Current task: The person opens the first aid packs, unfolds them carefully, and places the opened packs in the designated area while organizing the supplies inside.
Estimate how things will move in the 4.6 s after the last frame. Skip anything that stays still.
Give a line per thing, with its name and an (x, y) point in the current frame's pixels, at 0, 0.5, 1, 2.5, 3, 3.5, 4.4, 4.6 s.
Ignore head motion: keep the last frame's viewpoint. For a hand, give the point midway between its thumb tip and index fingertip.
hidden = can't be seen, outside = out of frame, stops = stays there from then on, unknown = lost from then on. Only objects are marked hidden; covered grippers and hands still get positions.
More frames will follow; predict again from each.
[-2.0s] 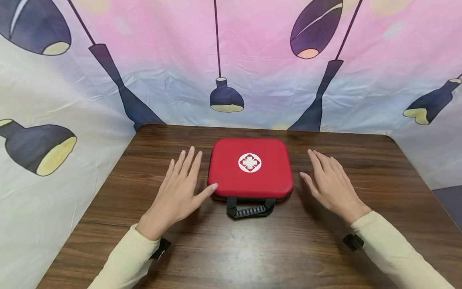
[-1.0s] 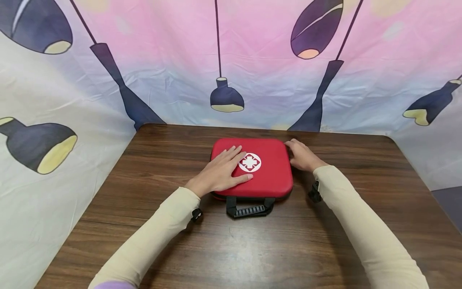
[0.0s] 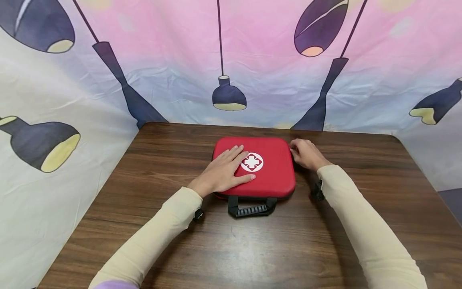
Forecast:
right hand: (285, 150) (290, 157) (294, 168) (300, 192) (287, 208) (276, 208) (287, 177) (284, 167)

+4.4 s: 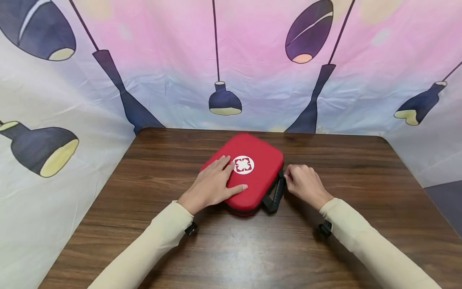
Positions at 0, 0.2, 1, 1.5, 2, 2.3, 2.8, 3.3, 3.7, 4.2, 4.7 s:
right hand: (282, 177) (279, 168) (275, 162) (277, 165) (278, 169) (283, 177) (284, 192) (283, 205) (273, 214) (265, 215) (280, 198)

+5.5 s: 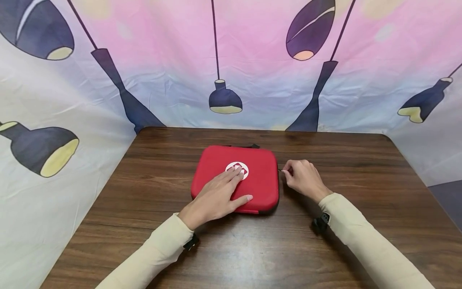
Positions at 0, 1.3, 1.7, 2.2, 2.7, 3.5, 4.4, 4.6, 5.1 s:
red first aid case: (235, 179) (236, 178) (236, 175) (237, 174) (237, 174) (232, 184) (239, 191) stops
right hand: (280, 173) (281, 184) (280, 180) (283, 193) (279, 204) (280, 176) (272, 164) stops

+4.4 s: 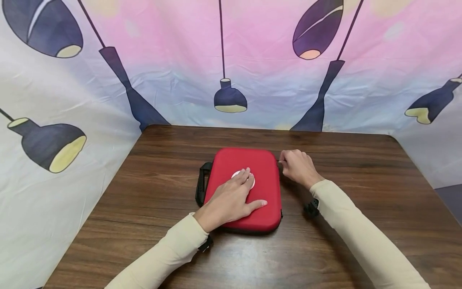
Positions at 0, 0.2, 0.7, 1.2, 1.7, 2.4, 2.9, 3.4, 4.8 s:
red first aid case: (243, 189) (243, 190) (244, 189) (243, 189) (247, 184) (249, 180) (258, 178) (261, 182) (279, 184)
right hand: (276, 164) (279, 169) (278, 167) (264, 178) (270, 178) (273, 174) (275, 176) (271, 156) (350, 171)

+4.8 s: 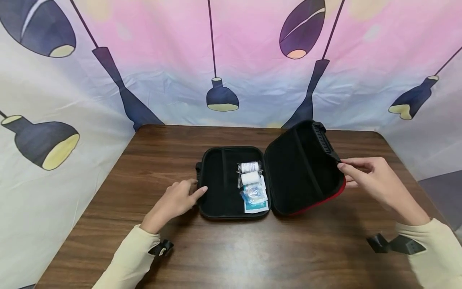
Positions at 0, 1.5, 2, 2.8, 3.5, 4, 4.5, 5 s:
plain white wrapped gauze roll: (250, 178) (250, 178) (243, 174) (247, 170) (290, 158) (312, 159) (306, 163) (305, 165)
right hand: (334, 165) (273, 161) (245, 169) (246, 171) (291, 158) (313, 159) (308, 164) (306, 166)

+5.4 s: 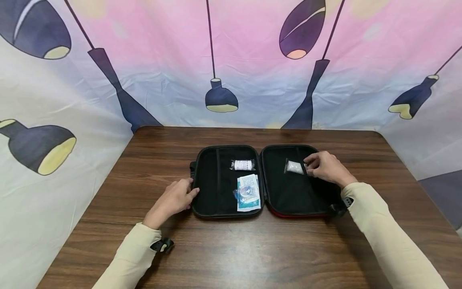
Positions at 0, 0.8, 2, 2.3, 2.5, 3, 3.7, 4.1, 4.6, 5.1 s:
tape roll in blue wrapper: (245, 192) (245, 192) (244, 192) (243, 192) (241, 192) (250, 181) (306, 175) (320, 175) (309, 179) (306, 179)
right hand: (301, 167) (275, 169) (241, 192) (240, 190) (237, 190) (249, 182) (305, 178) (320, 180) (309, 181) (309, 179)

